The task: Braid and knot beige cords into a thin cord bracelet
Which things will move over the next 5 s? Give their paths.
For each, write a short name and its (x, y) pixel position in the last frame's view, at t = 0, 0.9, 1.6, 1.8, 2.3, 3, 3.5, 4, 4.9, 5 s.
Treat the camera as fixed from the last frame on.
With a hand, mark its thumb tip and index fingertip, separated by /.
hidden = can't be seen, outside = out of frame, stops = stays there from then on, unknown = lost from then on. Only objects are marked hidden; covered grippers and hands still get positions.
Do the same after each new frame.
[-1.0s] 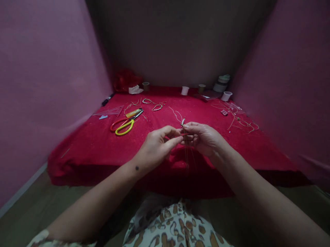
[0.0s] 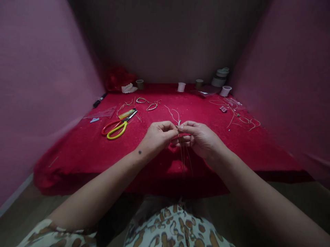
beige braided cord bracelet with white beads: (179, 126) (179, 126) (179, 126) (179, 126) (180, 130) (180, 132) stops
left hand: (180, 131)/(178, 135) (175, 132)/(176, 136) (165, 127)/(167, 125) (180, 134)/(177, 132) (181, 140)/(177, 143) (182, 143)/(177, 148) (183, 143)/(178, 148) stops
right hand: (178, 128)/(182, 128) (178, 130)/(182, 129) (179, 131)/(182, 131) (178, 132)/(181, 132) (182, 141)/(183, 142) (181, 148)/(182, 153) (183, 157)/(183, 154) (185, 155)/(183, 157) (184, 148)/(184, 155) (185, 148)/(185, 154)

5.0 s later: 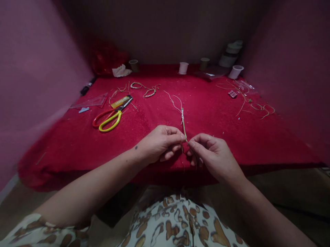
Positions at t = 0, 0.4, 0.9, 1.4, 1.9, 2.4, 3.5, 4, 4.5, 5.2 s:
left hand: (187, 137)/(183, 143) (187, 143)/(186, 145) (188, 142)/(185, 143) (189, 142)/(186, 143) (189, 142)/(185, 144) (188, 142)/(186, 145) (189, 144)/(188, 147) (188, 145)/(189, 148) (190, 142)/(188, 146) (192, 141)/(188, 144)

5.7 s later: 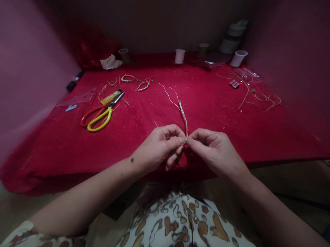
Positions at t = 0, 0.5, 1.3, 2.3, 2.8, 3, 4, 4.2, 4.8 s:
left hand: (188, 140)/(185, 142) (186, 139)/(185, 140) (187, 135)/(185, 141) (190, 138)/(186, 141) (188, 137)/(183, 140) (188, 143)/(185, 145) (192, 139)/(191, 143) (193, 140)/(188, 147) (193, 142)/(188, 149)
right hand: (187, 140)/(187, 148) (185, 141)/(184, 149) (186, 141)/(189, 146) (185, 144)/(191, 152) (186, 144)/(192, 151) (187, 144)/(192, 150) (187, 141)/(193, 151) (187, 143)/(193, 154) (187, 145)/(192, 155)

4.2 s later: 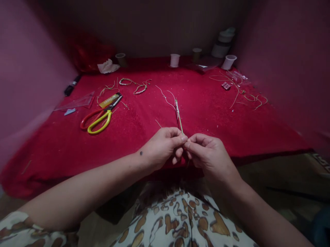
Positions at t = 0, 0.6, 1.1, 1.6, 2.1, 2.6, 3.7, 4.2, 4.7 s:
left hand: (190, 138)/(185, 145) (189, 140)/(185, 146) (192, 139)/(188, 147) (188, 143)/(187, 144) (188, 143)/(188, 144) (188, 144)/(187, 144) stops

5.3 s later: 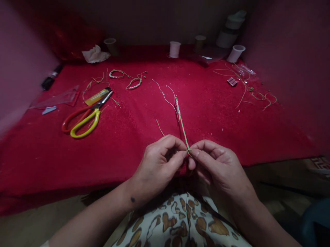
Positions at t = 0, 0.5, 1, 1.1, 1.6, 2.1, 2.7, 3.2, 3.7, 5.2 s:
beige braided cord bracelet with white beads: (180, 119) (181, 119) (181, 119) (181, 119) (181, 119) (182, 119) (183, 120) (183, 119) (184, 121) (176, 108)
left hand: (186, 153)/(187, 154) (187, 153)/(186, 155) (187, 153)/(186, 156) (187, 153)/(187, 156) (185, 153)/(186, 154) (184, 152)/(188, 153) (181, 152)/(185, 147) (190, 155)/(190, 144) (191, 153)/(196, 149) (174, 117)/(173, 116)
right hand: (189, 148)/(191, 156) (188, 151)/(192, 156) (188, 150)/(191, 153) (189, 150)/(191, 153) (190, 149)/(192, 156) (193, 149)/(192, 153) (193, 149)/(195, 151) (195, 151)/(197, 153) (196, 153)/(198, 151) (174, 124)/(173, 122)

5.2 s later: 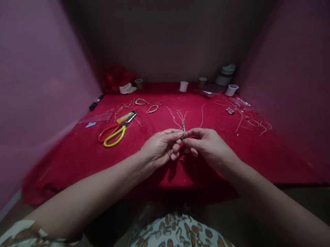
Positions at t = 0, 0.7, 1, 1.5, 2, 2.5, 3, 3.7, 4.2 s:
beige braided cord bracelet with white beads: (184, 129) (180, 124) stops
left hand: (182, 135)/(182, 134) (178, 127)/(178, 126) (175, 125)/(176, 124) stops
right hand: (182, 140)/(182, 139) (178, 129)/(179, 132) (175, 127)/(177, 132) (178, 127)/(179, 132) stops

